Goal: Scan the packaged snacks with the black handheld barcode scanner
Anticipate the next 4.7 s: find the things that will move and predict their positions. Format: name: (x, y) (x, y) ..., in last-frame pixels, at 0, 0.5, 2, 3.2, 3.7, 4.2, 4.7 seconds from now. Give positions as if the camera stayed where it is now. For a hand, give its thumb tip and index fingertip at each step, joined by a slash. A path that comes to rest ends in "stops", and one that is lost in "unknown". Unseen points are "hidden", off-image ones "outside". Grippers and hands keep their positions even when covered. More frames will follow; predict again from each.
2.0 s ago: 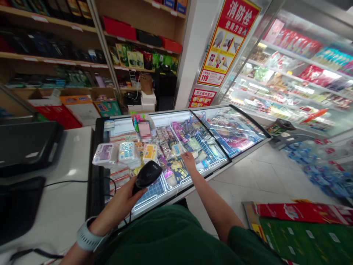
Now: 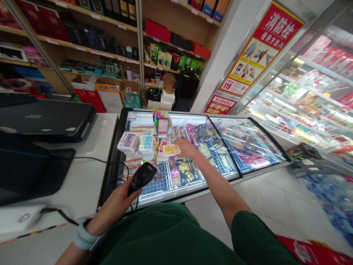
black handheld barcode scanner: (143, 176) (164, 173) (184, 175) (168, 168) (164, 173) (160, 173) (157, 172)
yellow-label snack packet: (170, 149) (186, 160) (196, 163) (192, 151) (190, 152) hidden hidden
left hand: (142, 188)/(142, 177) (162, 186)/(162, 175) (179, 186)/(179, 180) (158, 176)/(163, 167) (152, 180)/(159, 171) (148, 182)/(155, 172) (147, 182)/(152, 171)
right hand: (177, 156)/(174, 145) (188, 168)/(194, 159) (195, 172)/(204, 166) (192, 155)/(199, 154) (192, 155)/(198, 151) (174, 145)/(165, 140) (172, 151)/(168, 143)

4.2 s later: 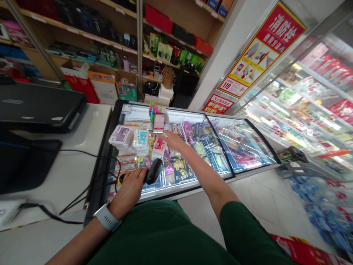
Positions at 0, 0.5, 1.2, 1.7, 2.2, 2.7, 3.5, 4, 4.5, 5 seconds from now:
black handheld barcode scanner: (154, 171) (150, 170) (172, 170) (184, 176) (183, 175) (183, 175) (184, 175) (184, 174) (176, 171) (163, 167)
red-label snack packet: (159, 146) (162, 145) (188, 153) (194, 157) (193, 157) (194, 157) (196, 158) (195, 158) (199, 156) (193, 149)
left hand: (141, 180)/(148, 169) (139, 179)/(145, 168) (167, 182)/(168, 172) (178, 188)/(179, 179) (177, 187)/(179, 176) (177, 187)/(179, 175) (178, 189)/(179, 178) (178, 187)/(179, 176) (171, 184)/(171, 174) (160, 181)/(159, 170)
right hand: (170, 143)/(161, 137) (168, 148)/(164, 140) (187, 160)/(196, 154) (192, 163)/(201, 157) (191, 163)/(200, 157) unknown

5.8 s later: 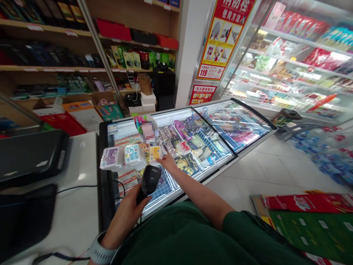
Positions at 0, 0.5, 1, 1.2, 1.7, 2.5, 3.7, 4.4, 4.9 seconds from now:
black handheld barcode scanner: (150, 180) (150, 180) (165, 175) (171, 173) (173, 174) (173, 175) (163, 178) (160, 181) (153, 183)
yellow-label snack packet: (155, 153) (158, 154) (180, 151) (186, 150) (186, 151) (186, 153) (185, 148) stops
left hand: (151, 195)/(147, 184) (152, 196)/(148, 185) (164, 191)/(161, 180) (169, 189)/(167, 180) (171, 190)/(169, 181) (171, 190)/(170, 181) (162, 192)/(160, 181) (157, 196)/(157, 184) (151, 199)/(150, 188)
right hand: (156, 159)/(162, 162) (165, 157)/(166, 160) (189, 154)/(189, 153) (195, 154)/(195, 152) (194, 154)/(194, 153) (193, 156)/(193, 154) (191, 148)/(191, 149) unknown

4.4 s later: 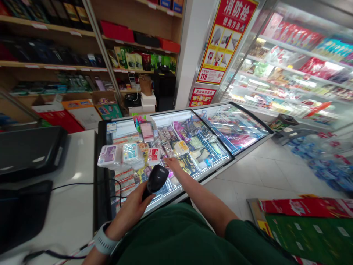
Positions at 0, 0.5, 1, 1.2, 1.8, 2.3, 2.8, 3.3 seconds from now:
black handheld barcode scanner: (157, 179) (150, 181) (155, 177) (160, 174) (169, 172) stops
red-label snack packet: (154, 155) (154, 154) (168, 155) (175, 154) stops
left hand: (154, 194)/(154, 182) (147, 196)/(147, 185) (152, 192)/(152, 182) (157, 188)/(157, 179) (164, 187)/(165, 177) stops

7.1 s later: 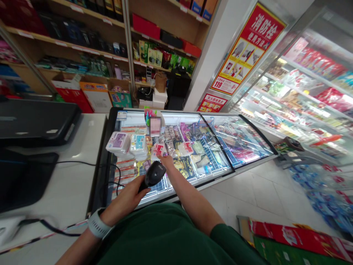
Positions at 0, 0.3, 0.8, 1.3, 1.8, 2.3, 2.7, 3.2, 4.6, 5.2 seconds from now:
black handheld barcode scanner: (154, 174) (154, 173) (157, 173) (164, 172) (168, 172) (169, 172) (169, 172) (169, 172) (164, 172) (163, 172)
red-label snack packet: (159, 150) (162, 150) (171, 152) (177, 153) (180, 154) (180, 153) (180, 153) (179, 153) (188, 148) (187, 148)
left hand: (150, 187)/(150, 178) (149, 187)/(150, 177) (152, 187)/(152, 177) (159, 186)/(159, 175) (163, 186)/(164, 175) (163, 186)/(163, 176) (163, 185)/(164, 175) (164, 185)/(164, 174) (159, 185)/(159, 176) (158, 185)/(158, 176)
right hand: (158, 155)/(161, 160) (163, 154)/(163, 155) (176, 155)/(176, 155) (183, 158)/(184, 157) (186, 159)/(187, 156) (186, 159)/(187, 157) (185, 159)/(186, 156) (185, 159)/(186, 157) (194, 150)/(194, 150) (195, 152)/(194, 155)

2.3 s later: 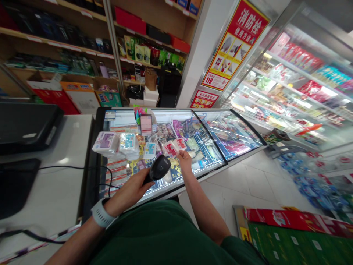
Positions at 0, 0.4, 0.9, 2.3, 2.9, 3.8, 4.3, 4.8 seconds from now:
black handheld barcode scanner: (159, 168) (159, 168) (159, 168) (154, 168) (154, 169) (152, 169) (149, 169) (147, 168)
red-label snack packet: (171, 149) (171, 149) (170, 149) (180, 144) stops
left hand: (153, 182)/(154, 172) (154, 181)/(154, 171) (154, 181)/(155, 171) (149, 181)/(149, 172) (149, 182)/(149, 173) (148, 182)/(148, 172) (144, 182)/(146, 174) (143, 182)/(144, 172)
right hand: (178, 154)/(178, 152) (177, 154)/(178, 152) (177, 154)/(178, 152) (186, 145)/(186, 146) (187, 147)/(187, 150) (170, 153)/(170, 157) unknown

